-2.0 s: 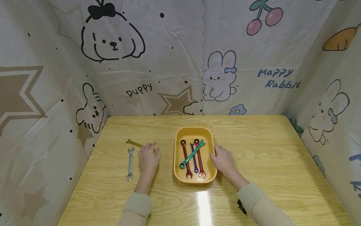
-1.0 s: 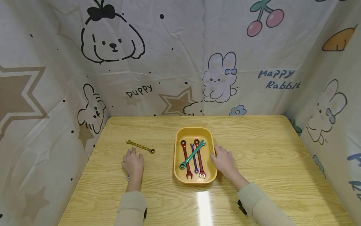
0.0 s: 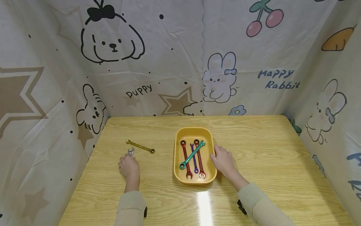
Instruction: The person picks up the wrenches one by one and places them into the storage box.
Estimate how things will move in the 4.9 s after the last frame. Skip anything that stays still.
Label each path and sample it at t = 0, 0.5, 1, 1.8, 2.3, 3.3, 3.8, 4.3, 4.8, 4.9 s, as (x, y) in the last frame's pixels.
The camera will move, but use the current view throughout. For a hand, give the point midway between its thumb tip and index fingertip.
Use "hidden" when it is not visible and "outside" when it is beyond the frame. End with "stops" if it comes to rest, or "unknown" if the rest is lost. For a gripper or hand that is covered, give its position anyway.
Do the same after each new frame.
silver open-end wrench: (130, 163) (130, 163) (131, 163) (130, 162) (132, 162) (139, 154) (145, 152) (152, 150) (159, 150) (161, 150)
left hand: (133, 156) (131, 156) (132, 156) (133, 157) (135, 157) (142, 148) (148, 146) (154, 144) (162, 144) (164, 144)

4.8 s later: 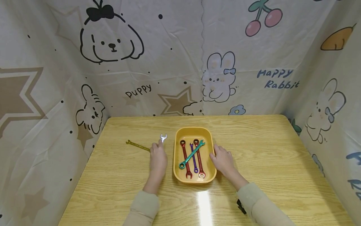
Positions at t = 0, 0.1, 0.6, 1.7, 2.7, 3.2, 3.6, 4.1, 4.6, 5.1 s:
silver open-end wrench: (159, 149) (160, 149) (170, 149) (186, 155) (193, 160) stops
left hand: (162, 144) (163, 144) (173, 144) (189, 149) (196, 154) stops

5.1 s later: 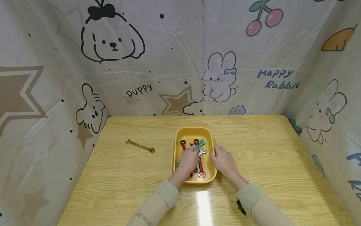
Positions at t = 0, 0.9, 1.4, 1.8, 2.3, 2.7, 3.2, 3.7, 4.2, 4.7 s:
left hand: (197, 151) (181, 139) (168, 139) (158, 140) (147, 141) (141, 142) (139, 143) stops

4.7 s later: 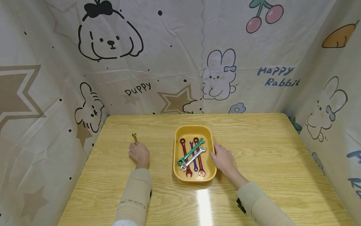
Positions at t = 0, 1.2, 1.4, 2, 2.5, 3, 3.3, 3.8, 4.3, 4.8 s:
gold combination wrench: (138, 147) (139, 146) (139, 147) (141, 149) (144, 147) (150, 143) (152, 141) (160, 140) (169, 140) (179, 142)
left hand: (140, 144) (141, 145) (141, 145) (144, 144) (147, 141) (151, 138) (155, 137) (162, 135) (171, 134) (181, 138)

